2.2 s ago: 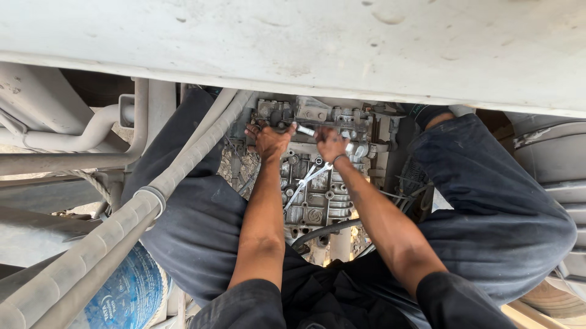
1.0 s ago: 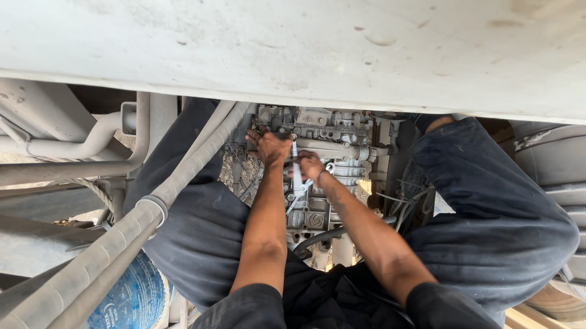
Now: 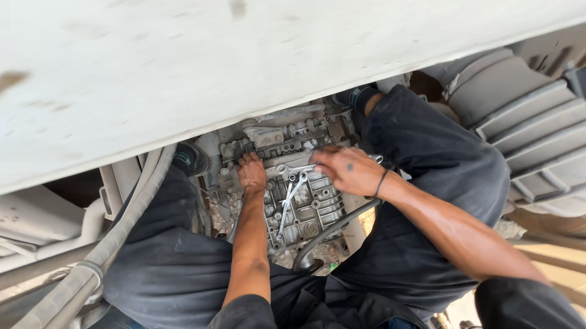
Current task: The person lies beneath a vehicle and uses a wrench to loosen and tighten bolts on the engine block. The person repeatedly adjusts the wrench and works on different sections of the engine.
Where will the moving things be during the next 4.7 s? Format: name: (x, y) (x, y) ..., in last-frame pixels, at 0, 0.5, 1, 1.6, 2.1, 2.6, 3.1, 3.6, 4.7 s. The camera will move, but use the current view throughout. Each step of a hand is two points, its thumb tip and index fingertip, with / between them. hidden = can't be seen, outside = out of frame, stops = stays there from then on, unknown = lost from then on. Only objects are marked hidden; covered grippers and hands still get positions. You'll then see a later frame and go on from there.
silver offset ring wrench: (330, 164) (333, 165) (336, 154) (338, 151) stops
left hand: (256, 155)/(251, 154) (260, 167)/(252, 157) (264, 159)/(253, 155) (264, 162)/(252, 156) (264, 164)/(252, 154) (264, 164)/(255, 164) (264, 161)/(254, 162) (263, 159)/(254, 162) (265, 163)/(253, 162)
right hand: (320, 171)/(316, 165) (319, 172)/(316, 166) (322, 160)/(319, 154) (324, 158)/(321, 151) (324, 156)/(321, 150) stops

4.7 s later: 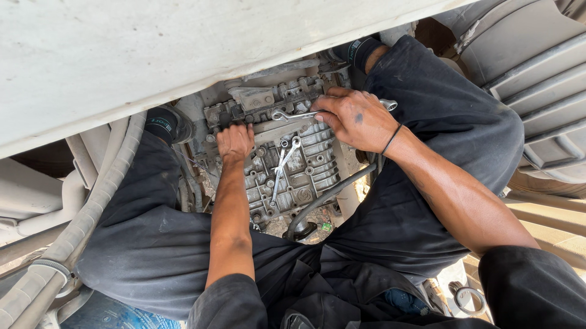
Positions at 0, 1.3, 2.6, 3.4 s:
silver offset ring wrench: (334, 111) (334, 110) (342, 79) (342, 76)
left hand: (254, 129)/(240, 127) (248, 131)/(243, 126) (284, 78)/(285, 76) (292, 73)/(294, 70)
right hand: (319, 117)/(316, 111) (321, 116)/(317, 109) (322, 90)/(326, 86) (323, 90)/(327, 86)

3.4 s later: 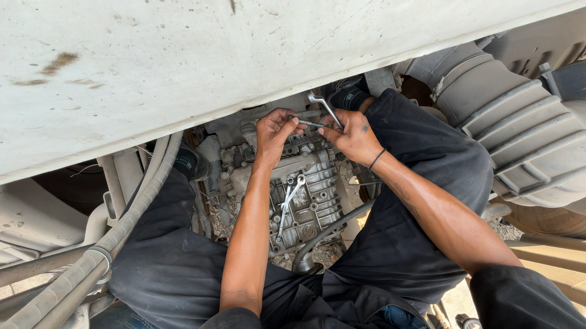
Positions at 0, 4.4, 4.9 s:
silver offset ring wrench: (336, 120) outside outside
long dark bolt: (310, 124) outside outside
left hand: (295, 119)/(298, 116) (264, 188)/(261, 185) (249, 171)/(246, 167)
right hand: (321, 131)/(324, 128) outside outside

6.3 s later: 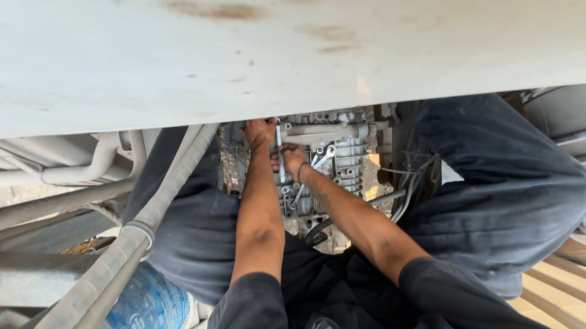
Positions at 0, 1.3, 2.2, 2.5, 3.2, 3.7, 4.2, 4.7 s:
silver offset ring wrench: (280, 154) (286, 146) (291, 141) (306, 127) (294, 143) (291, 147) (309, 127) (309, 131)
left hand: (279, 112)/(266, 109) (279, 145)/(296, 152) (284, 149)/(301, 142) (311, 106)/(330, 98) (273, 120)/(262, 111) (276, 117)/(270, 118) (280, 110)/(273, 110) (278, 115)/(273, 112)
right hand: (277, 142)/(271, 142) (280, 139)/(281, 150) (280, 142)/(290, 145) (299, 131)/(308, 124) (288, 135)/(289, 150) (281, 138)/(279, 154) (303, 122)/(307, 119) (300, 131)/(297, 129)

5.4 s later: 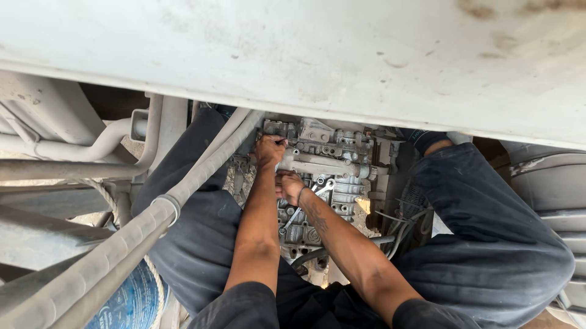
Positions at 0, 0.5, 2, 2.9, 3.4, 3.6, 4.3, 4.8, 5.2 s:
silver offset ring wrench: (277, 174) (278, 174) (294, 172) (287, 173) (318, 142) (316, 143) (319, 138) (284, 174) (317, 138)
right hand: (267, 172)/(260, 168) (268, 169)/(263, 166) (291, 168)/(284, 165) (287, 170)/(278, 167) (306, 150)/(308, 141) (314, 144)/(314, 141) (308, 142)/(311, 134) (282, 168)/(277, 165) (312, 139)/(307, 132)

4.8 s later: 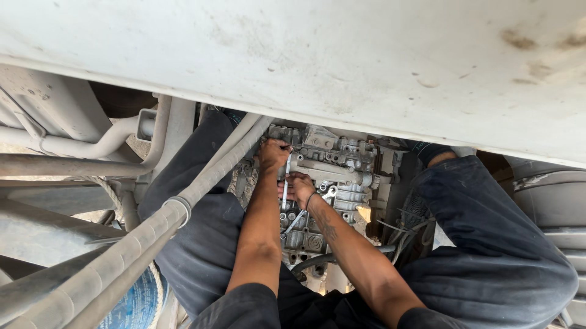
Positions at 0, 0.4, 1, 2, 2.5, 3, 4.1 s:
silver offset ring wrench: (287, 179) (321, 144) (294, 178) (320, 156) (291, 182) (324, 145) (312, 169)
right hand: (286, 173)/(281, 170) (316, 145)/(312, 138) (286, 171)/(284, 170) (311, 157)/(310, 153) (290, 176)/(284, 174) (319, 147)/(317, 143) (309, 170)/(302, 164)

